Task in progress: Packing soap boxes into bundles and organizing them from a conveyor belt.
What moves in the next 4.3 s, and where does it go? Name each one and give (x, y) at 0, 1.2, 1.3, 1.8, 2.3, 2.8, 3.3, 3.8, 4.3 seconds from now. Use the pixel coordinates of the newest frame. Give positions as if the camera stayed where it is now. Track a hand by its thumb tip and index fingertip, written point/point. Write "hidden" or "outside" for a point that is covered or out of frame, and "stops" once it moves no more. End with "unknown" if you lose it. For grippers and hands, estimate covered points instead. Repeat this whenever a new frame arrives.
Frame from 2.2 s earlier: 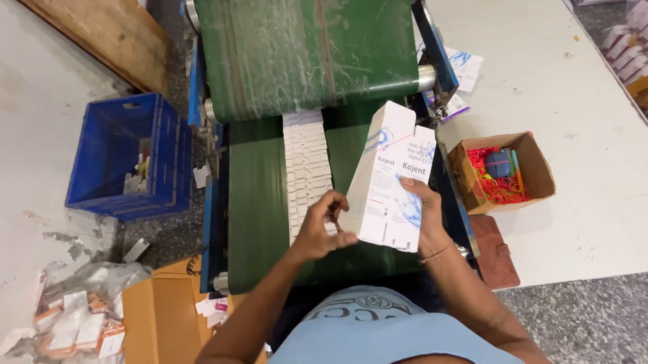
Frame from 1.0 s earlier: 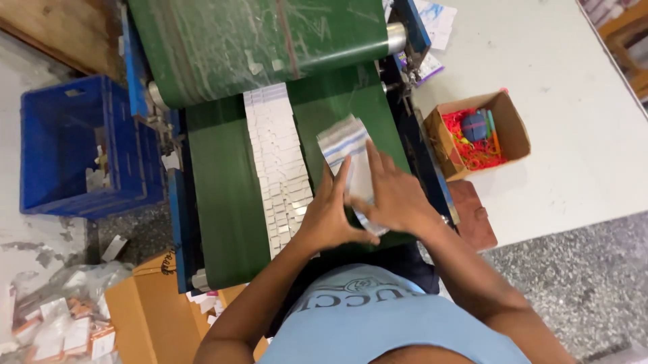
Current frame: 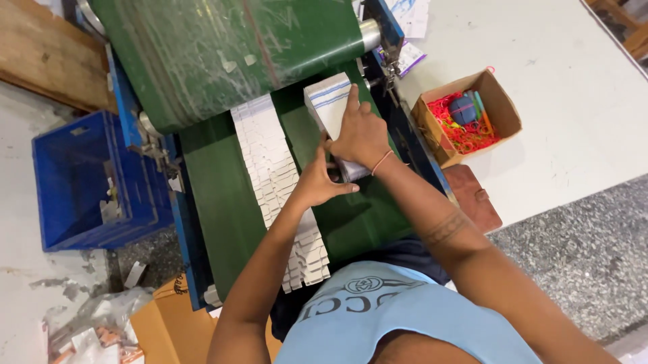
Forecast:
stack of white Kojent soap cartons: (336, 119) (564, 163) (566, 163) (582, 146) (597, 128) (568, 131) stops
stack of white Kojent soap cartons: (275, 187) (275, 187) (275, 187) (275, 187) (275, 187) (275, 187) (274, 224) (259, 153) (263, 155)
left hand: (357, 188)/(320, 130) (424, 254)/(433, 226) (413, 247)/(421, 220) (356, 225)/(354, 212) (354, 230)/(351, 220) (298, 233)/(293, 223) (281, 276)/(248, 255) (242, 156)/(214, 134) (250, 165)/(221, 142)
right hand: (324, 143)/(363, 83) (548, 173)/(622, 151) (551, 173)/(622, 149) (572, 161)/(637, 125) (588, 143)/(646, 111) (439, 159)/(459, 140) (281, 263)/(283, 212) (248, 176)/(242, 127) (252, 181)/(249, 133)

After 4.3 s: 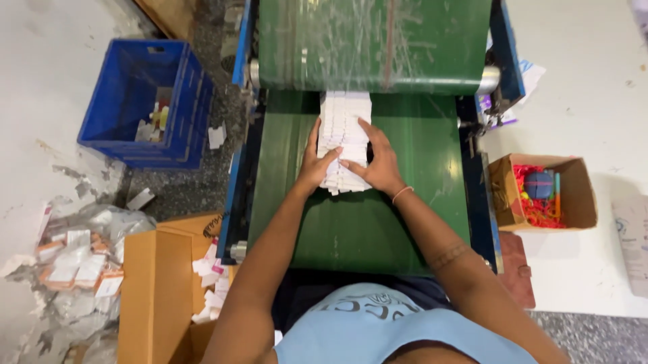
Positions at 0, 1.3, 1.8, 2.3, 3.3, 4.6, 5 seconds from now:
stack of white Kojent soap cartons: (344, 147) (341, 159) (338, 188) (411, 129) (406, 139) (407, 156) (399, 141)
small batch of flat white soap cartons: hidden hidden (375, 105) (375, 105) (375, 105) (375, 105) (353, 121)
left hand: (340, 149)/(321, 119) (338, 175)/(312, 140) (326, 212)/(316, 164) (393, 222)/(408, 137) (409, 194)/(404, 123) (412, 216)/(389, 149) (358, 180)/(311, 133)
right hand: (342, 164)/(360, 120) (345, 184)/(363, 139) (345, 200)/(364, 150) (415, 194)/(446, 126) (409, 187)/(423, 130) (396, 166)/(445, 123) (390, 147)/(437, 104)

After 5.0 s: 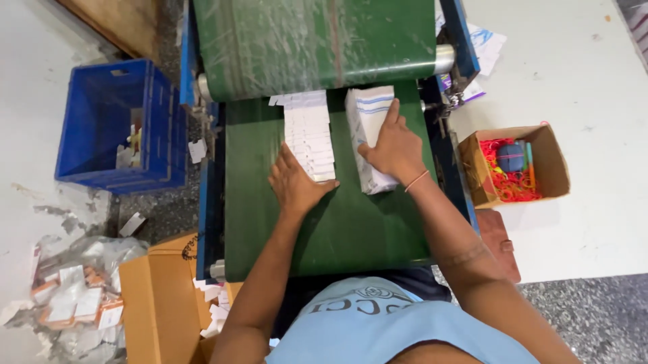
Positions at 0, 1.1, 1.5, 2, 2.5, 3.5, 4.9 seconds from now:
stack of white Kojent soap cartons: (373, 139) (376, 145) (379, 152) (369, 173) (371, 130) (375, 128) (395, 209)
small batch of flat white soap cartons: (308, 136) (304, 119) (298, 141) hidden hidden hidden hidden
left hand: (335, 184)/(281, 144) (294, 129)/(266, 114) (271, 202)/(253, 171) (367, 238)/(363, 173) (371, 185)/(359, 120) (372, 189)/(363, 121) (396, 215)/(387, 190)
right hand: (361, 148)/(402, 100) (367, 156)/(408, 108) (369, 164)/(412, 118) (373, 235)/(375, 166) (372, 186)/(374, 135) (379, 180)/(380, 125) (410, 226)/(411, 186)

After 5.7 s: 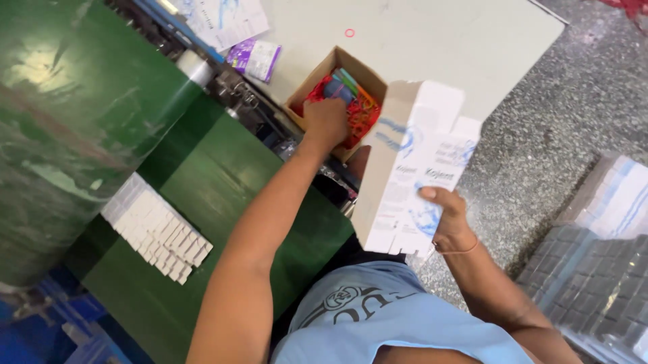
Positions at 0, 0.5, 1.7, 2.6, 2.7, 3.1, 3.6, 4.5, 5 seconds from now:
stack of white Kojent soap cartons: (415, 170) (407, 167) (298, 237) (344, 164) (362, 152) (463, 81) (428, 85) (329, 201) (329, 201)
stack of white Kojent soap cartons: (156, 227) (156, 227) (156, 227) (156, 227) (156, 227) (156, 227) (156, 227) (222, 268) (174, 203)
red rubber band: hidden (335, 110) (256, 167) (351, 154) (363, 152) hidden hidden hidden hidden
left hand: (343, 122)/(339, 120) (341, 112)/(338, 114) (239, 222)/(240, 169) (327, 220)/(317, 231) (340, 224)/(336, 225) (362, 234)/(361, 233) (360, 253)/(360, 249) (242, 332)/(214, 327) (135, 235)/(114, 232)
right hand: (429, 193)/(409, 164) (413, 194)/(393, 169) (365, 238)/(330, 170) (362, 165)/(344, 146) (373, 162)/(365, 136) (432, 98)/(483, 62) (416, 90)/(451, 59) (251, 300)/(252, 276) (142, 226)/(139, 186)

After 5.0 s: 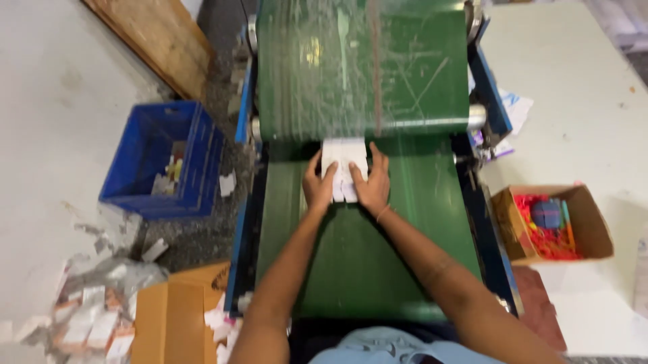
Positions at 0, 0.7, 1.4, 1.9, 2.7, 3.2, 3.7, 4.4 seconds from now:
stack of white Kojent soap cartons: (343, 170) (342, 174) (336, 186) (338, 189) (341, 177) (340, 183) (340, 182) (340, 197)
left hand: (335, 165)/(324, 151) (335, 178)/(320, 159) (335, 194)/(317, 173) (328, 191)/(316, 172) (329, 177)/(321, 158) (330, 186)/(320, 165) (328, 190)/(319, 169) (328, 210)/(318, 185)
right hand: (352, 165)/(374, 144) (352, 175)/(366, 153) (348, 189)/(363, 169) (349, 192)/(368, 169) (349, 181)/(359, 155) (349, 190)/(359, 163) (349, 194)/(359, 167) (349, 214)/(360, 185)

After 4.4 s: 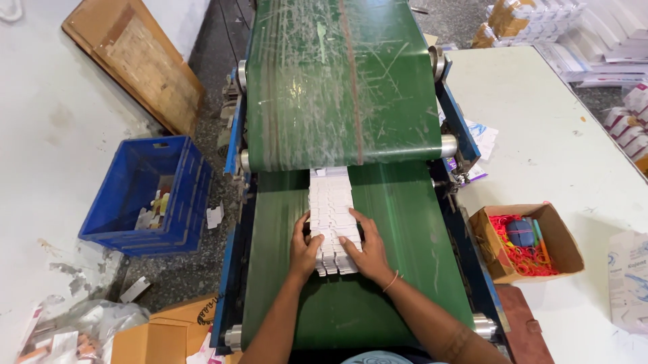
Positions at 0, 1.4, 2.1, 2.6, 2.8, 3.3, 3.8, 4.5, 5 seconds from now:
stack of white Kojent soap cartons: (333, 221) (331, 234) (334, 241) (334, 241) (332, 242) (325, 246) (316, 278) (376, 225) (386, 250)
left hand: (320, 236)/(310, 212) (318, 260)/(305, 233) (321, 275)/(308, 244) (322, 278)/(309, 247) (321, 280)/(309, 249) (311, 260)/(303, 246) (306, 291)/(299, 256) (365, 298)/(365, 230) (391, 309)/(387, 239)
right hand: (342, 239)/(352, 210) (343, 257)/(349, 225) (323, 223)/(325, 209) (323, 228)/(324, 208) (323, 230)/(323, 210) (322, 241)/(321, 215) (320, 257)/(325, 226) (378, 265)/(388, 207) (393, 314)/(388, 237)

